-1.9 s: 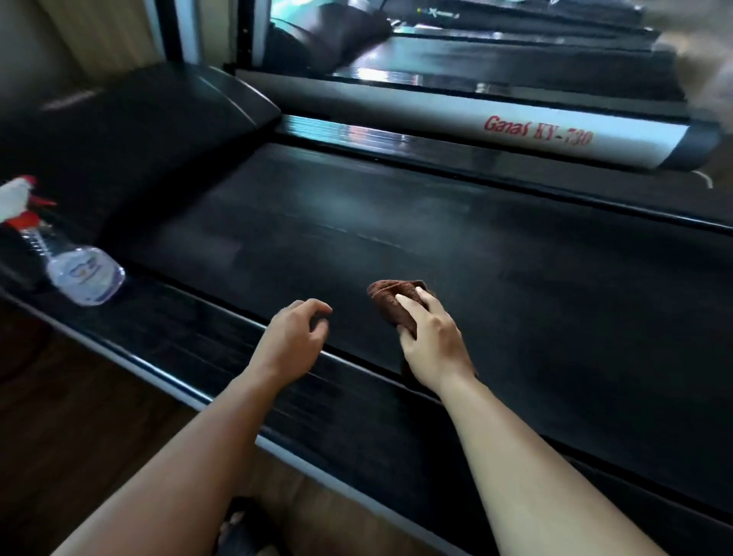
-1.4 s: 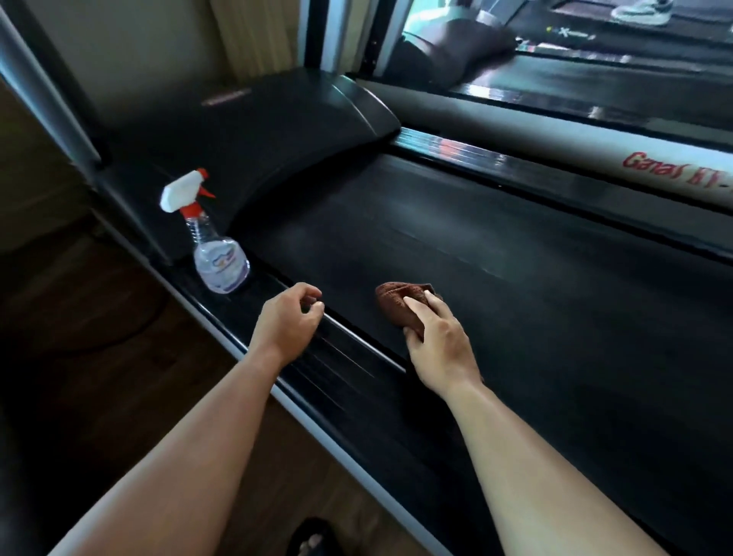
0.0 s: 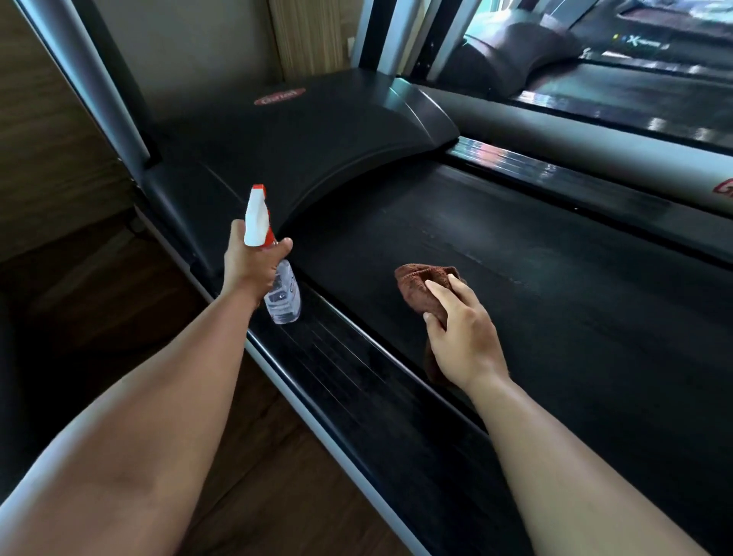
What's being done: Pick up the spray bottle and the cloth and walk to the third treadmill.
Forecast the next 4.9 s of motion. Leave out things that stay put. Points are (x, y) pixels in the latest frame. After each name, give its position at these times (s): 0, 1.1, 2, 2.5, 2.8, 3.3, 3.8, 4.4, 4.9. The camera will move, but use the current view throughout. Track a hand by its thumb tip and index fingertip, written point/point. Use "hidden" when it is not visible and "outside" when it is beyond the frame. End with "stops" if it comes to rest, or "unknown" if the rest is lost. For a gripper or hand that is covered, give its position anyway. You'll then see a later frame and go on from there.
clear spray bottle with white and red trigger: (276, 273) outside hidden hidden hidden hidden hidden hidden hidden
brown cloth: (426, 292) outside hidden hidden hidden hidden hidden hidden hidden
left hand: (288, 239)/(262, 228) outside unknown
right hand: (429, 317)/(431, 282) outside unknown

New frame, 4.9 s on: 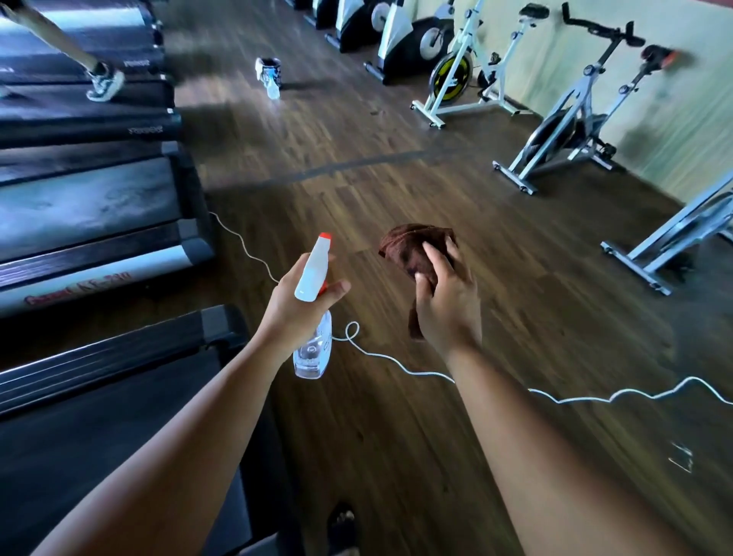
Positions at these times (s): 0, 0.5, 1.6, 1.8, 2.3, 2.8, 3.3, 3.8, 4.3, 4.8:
clear spray bottle with white and red trigger: (314, 326) (310, 226) (198, 154) (160, 139) (113, 118) (85, 96) (51, 90) outside outside outside
brown cloth: (416, 256) (373, 173) (229, 97) (196, 89) (146, 70) (99, 61) (58, 58) outside outside outside
left hand: (348, 280)/(335, 262) (331, 185)/(315, 171) (197, 117)/(181, 112) (160, 105)/(144, 100) (108, 86)/(91, 80) (73, 67)/(58, 63) (34, 62)/(17, 59) outside outside outside
right hand: (423, 275)/(428, 243) (382, 190)/(382, 164) (240, 107)/(232, 89) (207, 99)/(200, 82) (159, 81)/(150, 65) (115, 69)/(98, 53) (76, 65)/(58, 51) (9, 70)/outside outside outside

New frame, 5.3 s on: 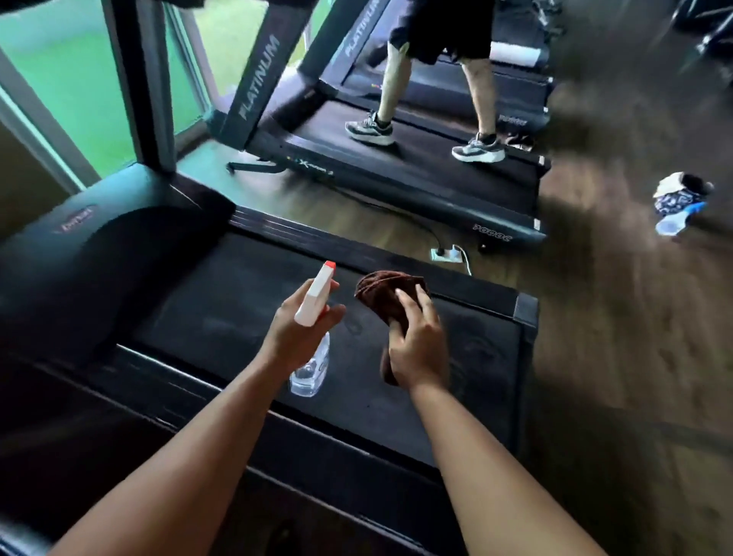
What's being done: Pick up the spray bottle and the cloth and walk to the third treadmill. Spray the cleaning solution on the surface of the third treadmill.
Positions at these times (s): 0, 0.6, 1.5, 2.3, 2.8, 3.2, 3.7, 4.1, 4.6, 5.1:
clear spray bottle with white and red trigger: (310, 346) (288, 375) (268, 368) (270, 379) (234, 407) (207, 430) (205, 435) (202, 413) (195, 398) (183, 400)
brown cloth: (388, 298) (377, 332) (341, 350) (317, 369) (286, 390) (260, 418) (264, 421) (259, 403) (251, 396) (249, 397)
left hand: (344, 310)/(338, 290) (325, 342)/(324, 324) (294, 352)/(295, 339) (289, 364)/(288, 354) (254, 391)/(253, 379) (226, 414)/(225, 402) (224, 415)/(221, 407) (215, 391)/(214, 384) (206, 375)/(205, 369) (193, 373)/(193, 371)
right hand: (395, 323)/(399, 292) (378, 356)/(389, 326) (338, 365)/(351, 348) (316, 384)/(325, 368) (285, 406)/(295, 388) (257, 434)/(269, 417) (262, 436)/(272, 417) (257, 417)/(266, 399) (246, 409)/(253, 392) (238, 406)/(252, 390)

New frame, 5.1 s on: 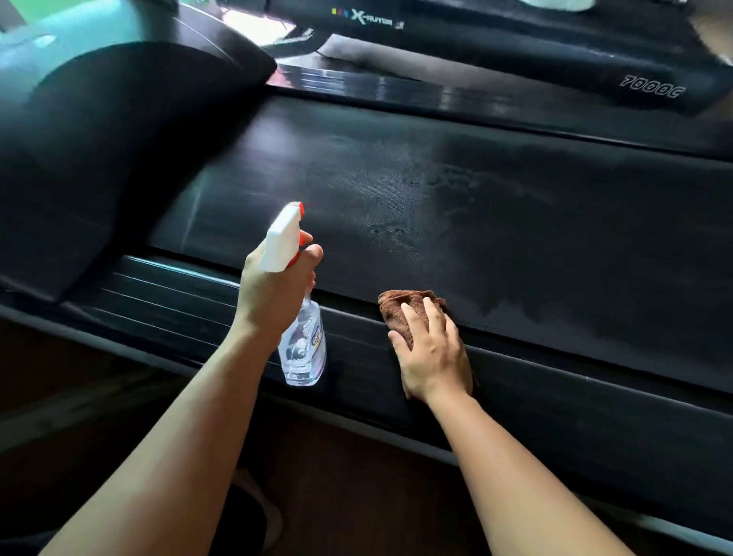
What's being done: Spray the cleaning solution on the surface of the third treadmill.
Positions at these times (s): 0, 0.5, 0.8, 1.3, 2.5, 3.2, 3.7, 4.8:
clear spray bottle with white and red trigger: (300, 315) (254, 334) (248, 364) (298, 363) (365, 365) (380, 392) (516, 381) (523, 378)
brown cloth: (409, 314) (407, 314) (408, 314) (435, 320) (518, 351) (556, 367) (658, 406) (654, 402)
left hand: (315, 250)/(312, 249) (251, 259)/(252, 267) (251, 282)/(250, 294) (336, 298)/(328, 304) (409, 304)/(395, 307) (451, 336)/(445, 330) (596, 348)/(591, 339) (598, 347)/(602, 330)
right hand: (394, 331)/(407, 303) (394, 335)/(407, 302) (398, 338)/(407, 304) (428, 346)/(435, 314) (505, 377)/(519, 345) (540, 390)/(554, 361) (638, 428)/(658, 400) (629, 430)/(648, 402)

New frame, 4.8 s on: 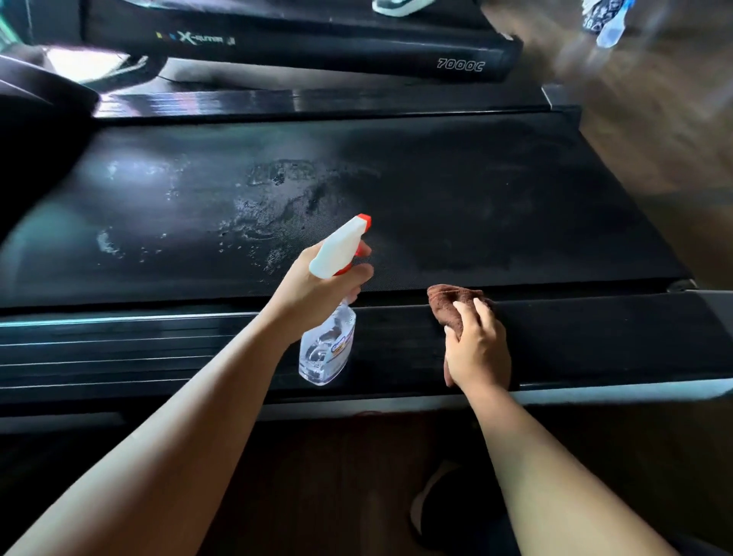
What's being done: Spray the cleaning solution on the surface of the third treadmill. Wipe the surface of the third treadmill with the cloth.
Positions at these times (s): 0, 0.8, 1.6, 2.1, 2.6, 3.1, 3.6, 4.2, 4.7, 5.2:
clear spray bottle with white and red trigger: (330, 316) (48, 327) outside outside outside stops
brown cloth: (455, 307) (229, 288) (117, 301) (115, 305) (133, 318) (139, 303) (134, 275) (62, 257) (110, 212) (84, 238)
left hand: (363, 271)/(364, 257) (40, 271)/(32, 256) outside outside (33, 299)/outside (178, 287)/(142, 280) (151, 285)/(159, 263) (84, 256)/(70, 243) (129, 219)/(124, 202) (103, 250)/(94, 228)
right hand: (447, 335)/(455, 309) (236, 313)/(236, 284) (124, 324)/(124, 295) (120, 329)/(131, 294) (177, 319)/(192, 290) (243, 298)/(254, 276) (244, 270)/(253, 252) (212, 259)/(221, 241) (210, 242)/(219, 223) (211, 242)/(219, 224)

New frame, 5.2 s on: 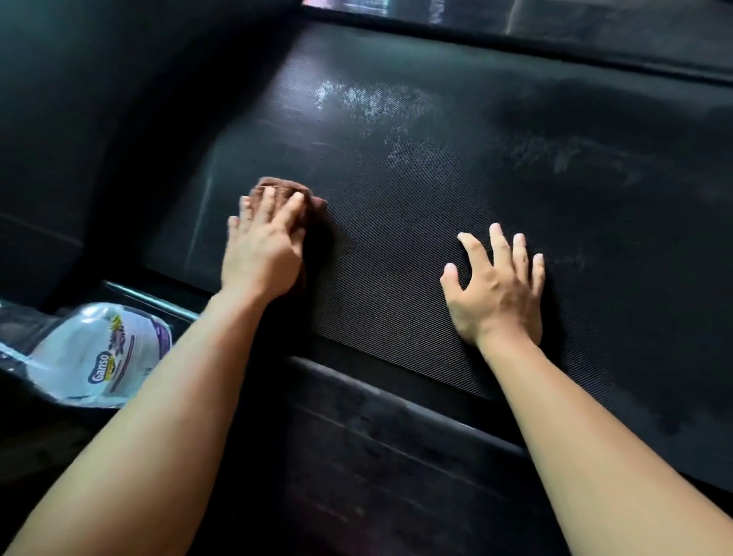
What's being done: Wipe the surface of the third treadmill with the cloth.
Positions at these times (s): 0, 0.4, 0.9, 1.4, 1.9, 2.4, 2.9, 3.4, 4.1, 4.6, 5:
brown cloth: (283, 206) (376, 167) (242, 185) (401, 206) (303, 180) (273, 216) (242, 148) (223, 180) (326, 188) (312, 181) (277, 223)
left hand: (298, 227)/(293, 189) (388, 197)/(398, 180) (261, 190)/(245, 165) (407, 237)/(416, 205) (323, 195)/(315, 163) (288, 234)/(277, 199) (263, 161)/(246, 130) (240, 189)/(221, 163) (338, 214)/(338, 174) (326, 203)/(326, 168) (293, 247)/(288, 209)
right hand: (451, 267)/(465, 236) (451, 267)/(465, 234) (451, 267)/(465, 236) (451, 271)/(464, 238) (453, 269)/(462, 237) (395, 230)/(402, 204) (386, 232)/(390, 204) (387, 231)/(391, 204) (388, 232)/(393, 204) (397, 232)/(403, 207) (423, 247)/(425, 222)

